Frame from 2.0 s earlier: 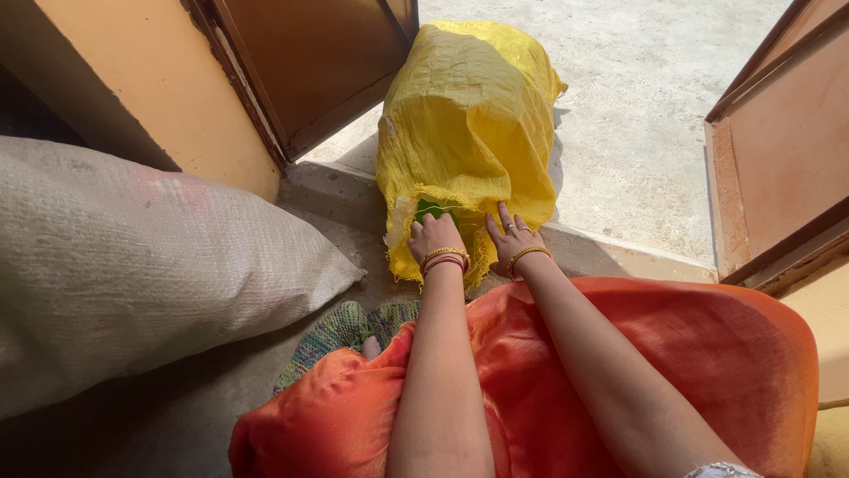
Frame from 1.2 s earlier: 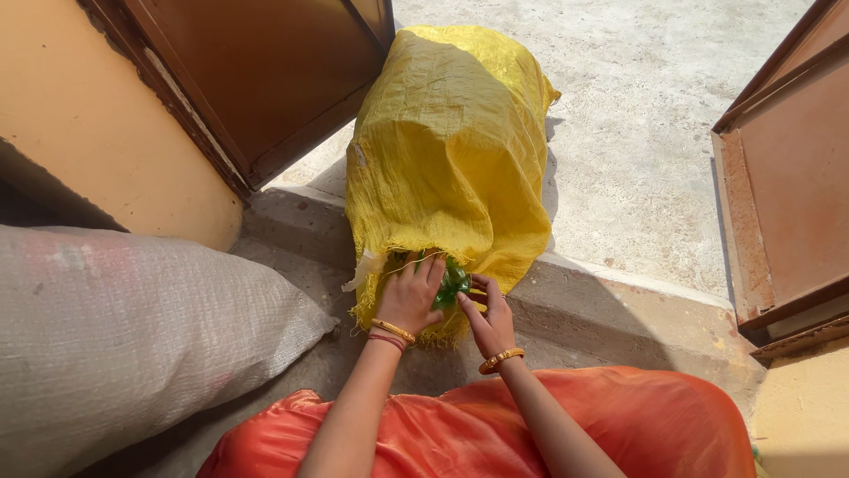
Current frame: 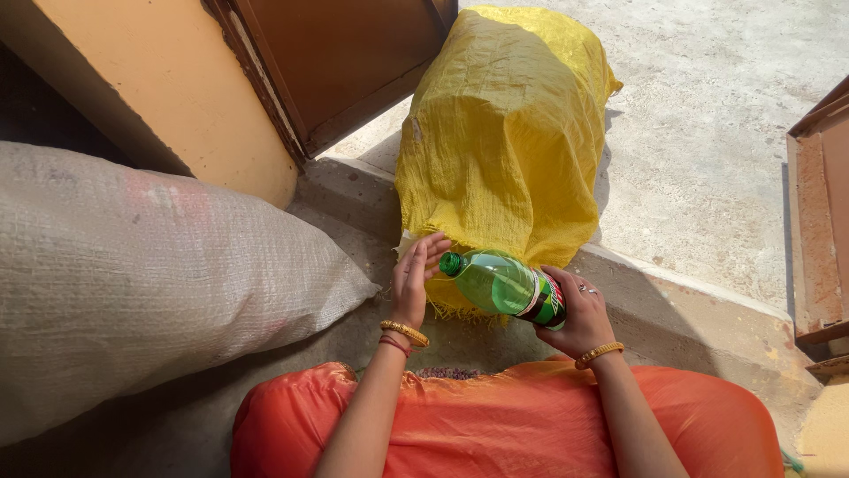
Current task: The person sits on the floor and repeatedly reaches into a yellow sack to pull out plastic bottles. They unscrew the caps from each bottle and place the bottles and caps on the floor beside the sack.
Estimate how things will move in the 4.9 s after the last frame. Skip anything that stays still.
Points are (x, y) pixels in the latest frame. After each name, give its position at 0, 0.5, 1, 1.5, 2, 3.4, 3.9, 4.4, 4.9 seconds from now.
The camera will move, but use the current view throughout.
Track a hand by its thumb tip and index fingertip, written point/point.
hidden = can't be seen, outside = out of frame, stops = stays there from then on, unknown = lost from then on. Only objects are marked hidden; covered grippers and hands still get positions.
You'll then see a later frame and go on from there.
yellow woven sack: (504, 149) (504, 149) (504, 149) (502, 159) (496, 150) (484, 151) (498, 149) (503, 141) (498, 150)
slim green Mountain Dew bottle: (520, 291) (522, 285) (559, 282) (637, 310) (613, 327) (619, 361) stops
left hand: (420, 245)/(440, 232) (475, 272)/(471, 250) (485, 277)/(477, 260) (476, 310)/(465, 291) (450, 280)/(443, 253) (420, 233)/(399, 205) (445, 236)/(448, 222) (486, 238)/(496, 233) (521, 218)/(522, 203)
right hand: (536, 326)/(546, 271) (536, 310)/(559, 262) (540, 290)/(556, 256) (609, 329)/(610, 276) (598, 331)/(585, 291) (540, 183)/(544, 152) (516, 217)/(535, 194) (589, 230)/(586, 228) (576, 241)/(577, 203)

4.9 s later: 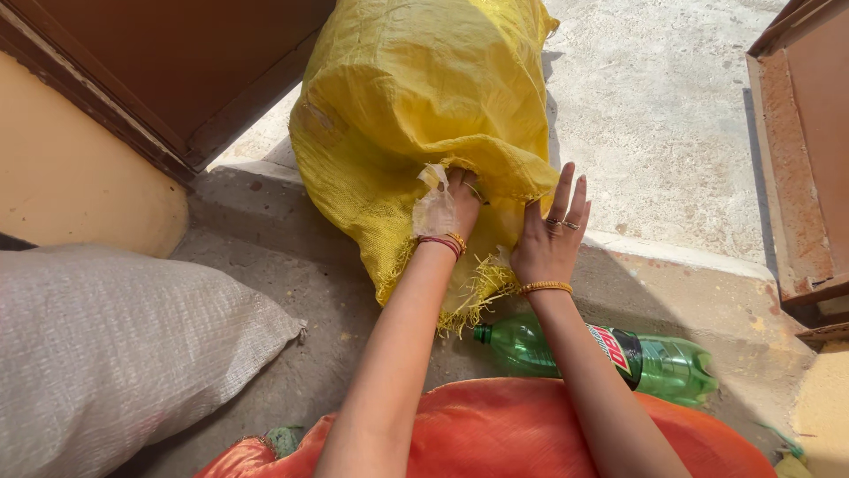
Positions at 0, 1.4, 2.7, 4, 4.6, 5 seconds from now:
yellow woven sack: (422, 126) (431, 145) (406, 161) stops
large green Mountain Dew bottle: hidden (425, 281) (410, 379) (386, 417) (417, 390) (429, 389)
black bottle cap: hidden hidden (307, 343) hidden (274, 364) hidden
left hand: (470, 199)/(469, 180) (441, 292)/(445, 276) (338, 342)/(340, 306) (255, 396)/(272, 401) (272, 357)/(271, 349) (289, 343)/(289, 351)
right hand: (533, 228)/(529, 182) (499, 259)/(502, 245) (437, 377)/(464, 303) (431, 392)/(440, 287) (491, 373)/(494, 302) (490, 375)/(491, 312)

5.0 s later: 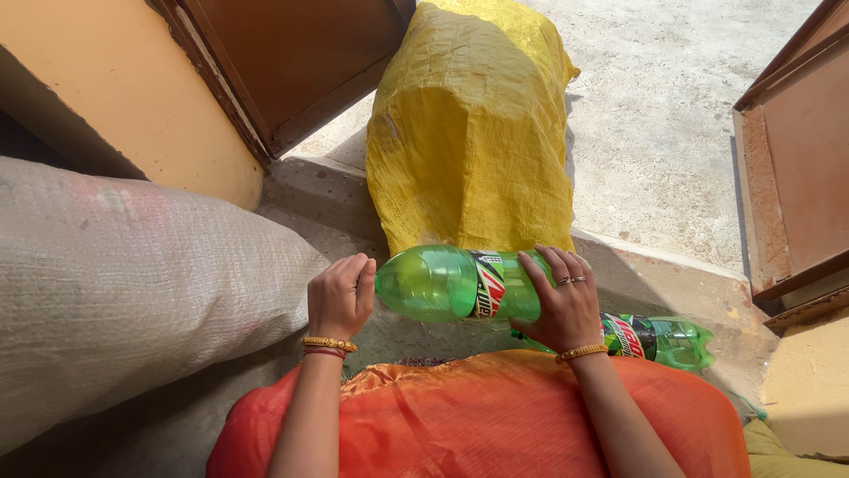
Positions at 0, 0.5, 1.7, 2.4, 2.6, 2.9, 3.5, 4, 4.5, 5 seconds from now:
large green Mountain Dew bottle: (483, 284) (480, 276) (489, 285) (493, 274) (494, 274) (500, 272) (503, 268) (507, 267) stops
black bottle cap: hidden hidden (375, 291) (394, 263) (399, 266) (400, 263) (402, 259) (404, 258) (402, 271) (397, 275)
left hand: (372, 259)/(364, 273) (350, 259)/(361, 289) (382, 280)/(378, 283) (401, 264)/(400, 244) (411, 277)/(409, 246) (397, 285)/(394, 248) (408, 276)/(402, 242) (402, 268)/(397, 244) (407, 287)/(404, 256) (407, 286)/(405, 262)
right hand: (514, 316)/(522, 255) (507, 302)/(519, 257) (498, 311)/(517, 252) (496, 308)/(523, 243) (500, 306)/(522, 247) (503, 300)/(530, 250) (507, 299)/(533, 247) (513, 293)/(537, 244) (518, 289)/(538, 246) (519, 288)/(533, 249)

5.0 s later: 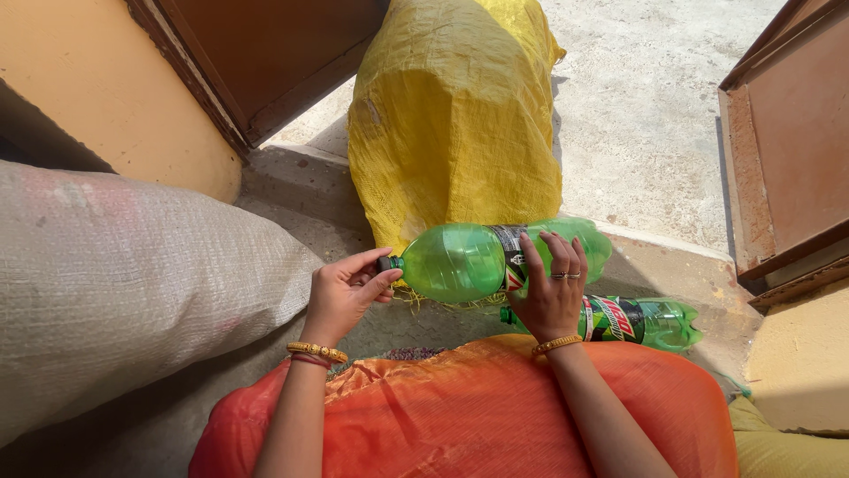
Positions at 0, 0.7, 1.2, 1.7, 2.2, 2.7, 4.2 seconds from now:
large green Mountain Dew bottle: (501, 259) (503, 254) (545, 247) (590, 267) (585, 270) (583, 268) (566, 231)
black bottle cap: (385, 266) (369, 248) (358, 276) (395, 289) (389, 284) (440, 307) hidden
left hand: (395, 277)/(393, 251) (378, 255)/(375, 240) (358, 255)/(366, 250) (398, 262)/(403, 268) (407, 281)/(404, 272) (451, 314)/(449, 290) (412, 219)/(413, 191)
right hand: (510, 276)/(524, 236) (507, 275)/(529, 233) (551, 273)/(558, 222) (601, 306)/(587, 238) (590, 296)/(586, 242) (496, 298)/(488, 263) (508, 211)/(513, 157)

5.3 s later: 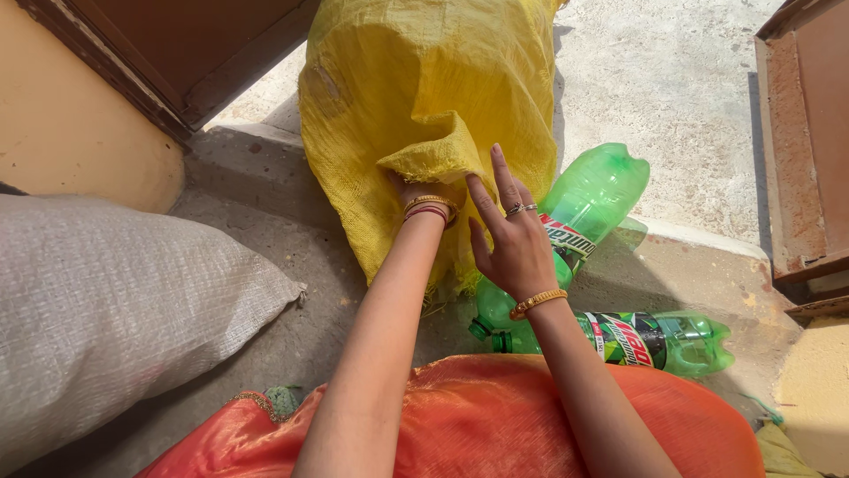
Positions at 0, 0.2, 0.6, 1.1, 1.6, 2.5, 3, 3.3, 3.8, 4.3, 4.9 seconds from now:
clear Thums Up bottle with blue label: hidden hidden hidden hidden (391, 271) (394, 323) (430, 331) (425, 346) (406, 338) (414, 338) (409, 326)
blue bottle cap: hidden hidden hidden hidden hidden hidden hidden (336, 281) (296, 271) (309, 289) (297, 291)
left hand: (465, 177)/(447, 153) (468, 173)/(453, 152) (455, 247)/(434, 206) (449, 247)/(422, 212) (412, 291)/(368, 240) (426, 347)/(358, 301) (456, 399)/(431, 339) (355, 307)/(350, 275) (284, 287)/(312, 254) (291, 289)/(328, 271) (279, 293)/(315, 262)
right hand: (477, 224)/(472, 178) (472, 233)/(469, 200) (475, 233)/(485, 219) (471, 250)/(473, 231) (468, 279)/(464, 243) (449, 311)/(438, 301) (472, 331)/(447, 312) (487, 378)/(453, 321) (464, 408)/(445, 312) (454, 393)/(460, 311) (452, 360)/(450, 296)

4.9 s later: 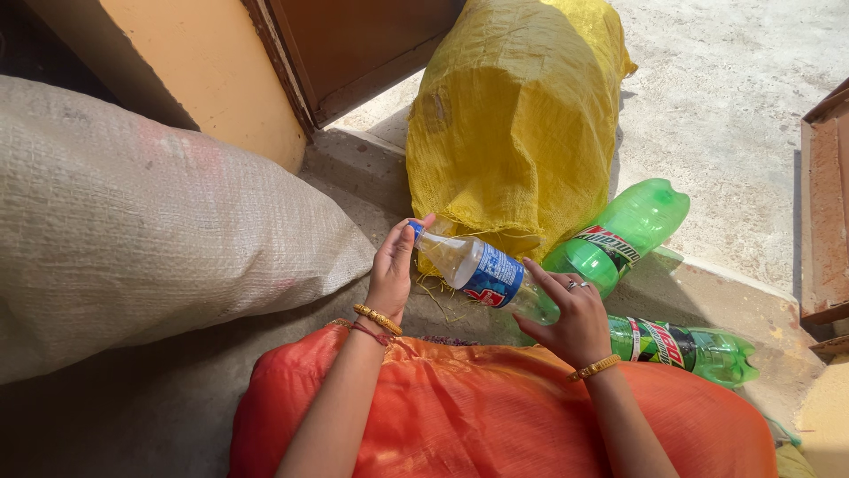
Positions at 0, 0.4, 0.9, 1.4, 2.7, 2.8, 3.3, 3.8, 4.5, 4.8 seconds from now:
clear Thums Up bottle with blue label: (491, 276) (513, 259) (512, 283) (513, 289) (528, 279) (525, 278) (539, 286) (524, 276) (543, 283) (545, 280)
blue bottle cap: (414, 234) (439, 205) (427, 249) (422, 264) hidden hidden (448, 285) (433, 263) (448, 282) (447, 282)
left hand: (406, 228)/(427, 218) (449, 253)/(451, 260) (369, 230)/(371, 248) (433, 247)/(419, 272) (438, 252)/(435, 276) (433, 251)/(433, 279) (453, 276)/(436, 276) (426, 246)/(426, 270) (461, 269)/(439, 287) (438, 259)/(443, 299)
right hand: (517, 316)/(526, 259) (535, 305)/(553, 245) (542, 327)/(542, 262) (544, 327)/(541, 263) (559, 295)/(556, 251) (564, 292)/(554, 251) (554, 302)/(561, 248) (555, 289)/(561, 256) (549, 291)/(567, 252) (565, 268)/(570, 252)

